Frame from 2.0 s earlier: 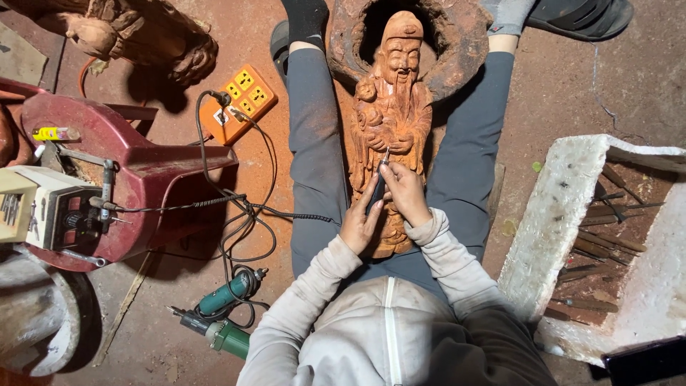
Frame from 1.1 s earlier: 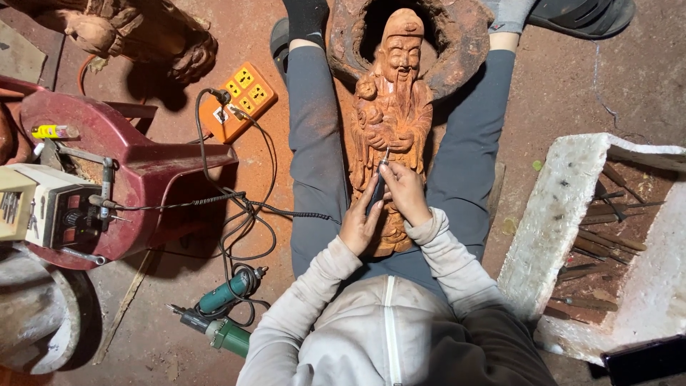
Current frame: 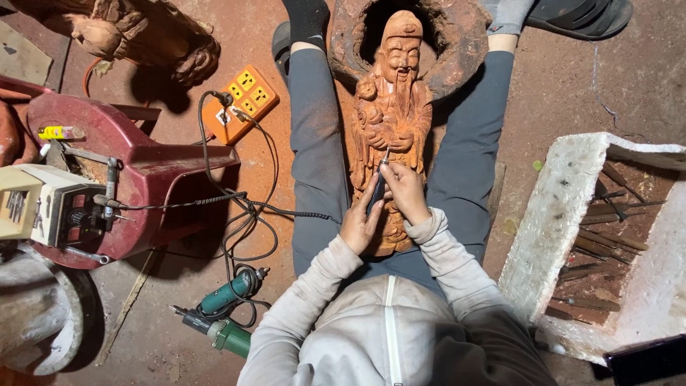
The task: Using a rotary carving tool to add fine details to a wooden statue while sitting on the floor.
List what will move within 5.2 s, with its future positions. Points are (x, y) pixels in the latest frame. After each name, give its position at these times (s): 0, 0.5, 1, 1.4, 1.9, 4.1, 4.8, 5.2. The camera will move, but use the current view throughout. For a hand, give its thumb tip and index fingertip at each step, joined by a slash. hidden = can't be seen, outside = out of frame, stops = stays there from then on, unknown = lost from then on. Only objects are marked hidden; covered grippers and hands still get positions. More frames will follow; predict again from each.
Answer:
black rotary carving handpiece: (377, 190) (378, 190) (379, 191) (379, 188) (394, 176) stops
left hand: (381, 203)/(378, 173) (383, 205)/(380, 174) (383, 206)/(381, 175) (385, 204)/(383, 172) (390, 202)/(383, 172) (395, 196)/(389, 165) stops
right hand: (380, 168)/(376, 177) (385, 168)/(380, 178) (381, 169)/(377, 179) (388, 166)/(384, 167) (410, 149)/(405, 154) unknown

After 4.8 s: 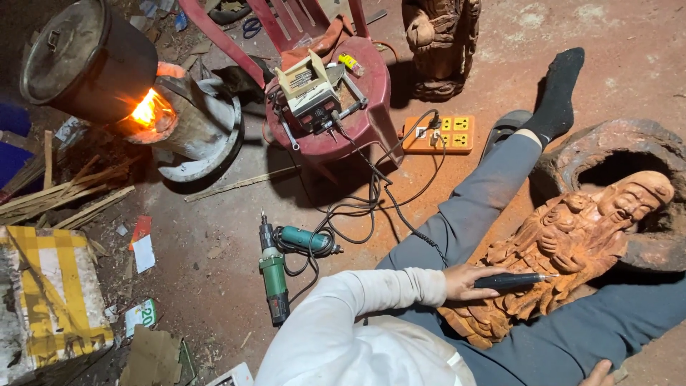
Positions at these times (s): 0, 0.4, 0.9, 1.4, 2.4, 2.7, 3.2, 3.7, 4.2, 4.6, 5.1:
black rotary carving handpiece: (509, 281) (506, 277) (499, 276) (487, 276) (486, 265) (488, 265) (496, 271) (498, 272) (510, 277) (511, 276) (499, 263)
left hand: (494, 296)/(509, 270) (491, 293)/(507, 266) (483, 287)/(497, 265) (473, 288)/(496, 269) (487, 278)/(509, 265) (485, 278)/(507, 265) (498, 287)/(518, 269) (498, 287)/(518, 271) (506, 292)/(529, 273) (506, 291)/(525, 269) (494, 277)/(517, 259)

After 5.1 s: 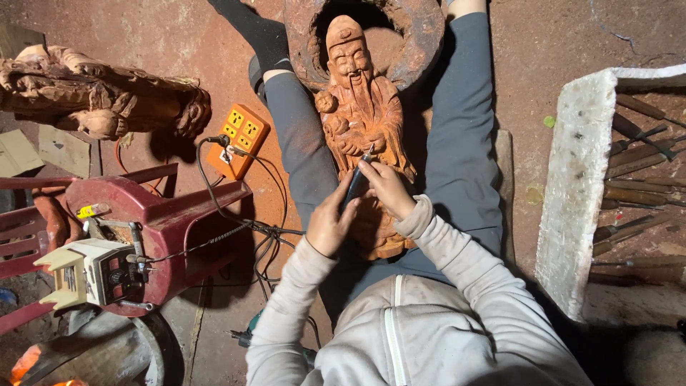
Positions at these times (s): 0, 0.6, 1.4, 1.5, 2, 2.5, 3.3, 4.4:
left hand: (360, 202)/(353, 172) (343, 194)/(346, 164) (344, 196)/(344, 166) (344, 196)/(343, 166) (345, 198)/(344, 168) (352, 203)/(347, 172) stops

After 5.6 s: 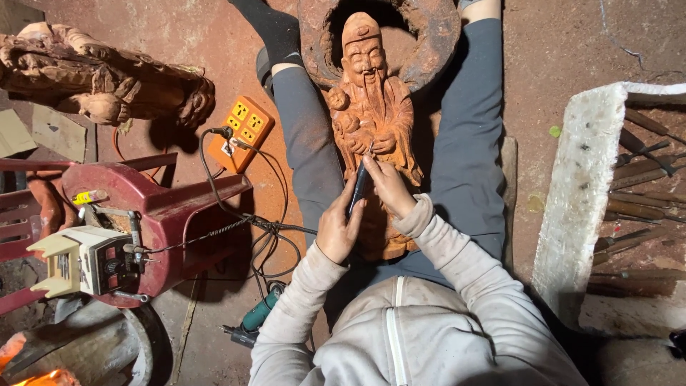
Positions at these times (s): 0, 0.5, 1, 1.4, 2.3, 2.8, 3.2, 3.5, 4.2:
black rotary carving handpiece: (358, 187) (359, 187) (359, 187) (359, 187) (360, 198) (359, 200) (355, 203) (357, 195) (352, 195)
left hand: (363, 203)/(357, 172) (365, 205)/(358, 175) (364, 203)/(358, 171) (362, 203)/(358, 172) (362, 220)/(348, 188) (363, 218)/(345, 187) (355, 218)/(337, 186) (360, 211)/(345, 184) (356, 211)/(340, 180)
right hand: (365, 155)/(362, 178) (366, 158)/(362, 178) (367, 156)/(362, 176) (369, 156)/(362, 175) (354, 171)/(360, 192) (355, 171)/(362, 191) (350, 176)/(359, 195) (350, 168)/(362, 188) (345, 167)/(358, 189)

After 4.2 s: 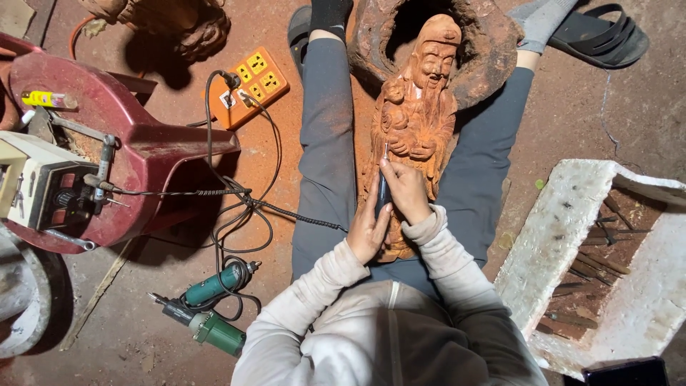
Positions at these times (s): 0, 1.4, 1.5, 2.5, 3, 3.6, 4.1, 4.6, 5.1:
black rotary carving handpiece: (383, 191) (367, 180) (367, 179) (371, 181) stops
left hand: (386, 208)/(378, 173) (365, 194)/(370, 163) (365, 194)/(371, 163) (371, 196)/(373, 164) stops
right hand: (382, 161)/(385, 186) (385, 152)/(375, 170) stops

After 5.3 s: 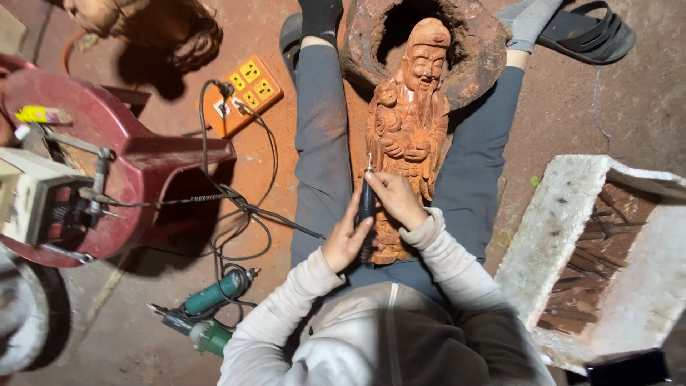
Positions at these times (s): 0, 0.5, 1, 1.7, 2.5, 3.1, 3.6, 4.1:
black rotary carving handpiece: (367, 208) (391, 212) (389, 211) (392, 212) (395, 204) (398, 203) (401, 200) (403, 207)
left hand: (369, 219)/(360, 184) (391, 216)/(376, 185) (389, 215)/(378, 186) (391, 213)/(382, 188) (390, 205)/(383, 178) (393, 202)/(386, 178) (396, 198)/(388, 176) (397, 205)/(389, 182)
right hand: (366, 175)/(366, 190) (369, 169)/(381, 183) (370, 168)/(386, 186) (370, 165)/(391, 183) (376, 160)/(396, 180) (373, 161)/(397, 180) (376, 162)/(402, 180) (372, 166)/(398, 181)

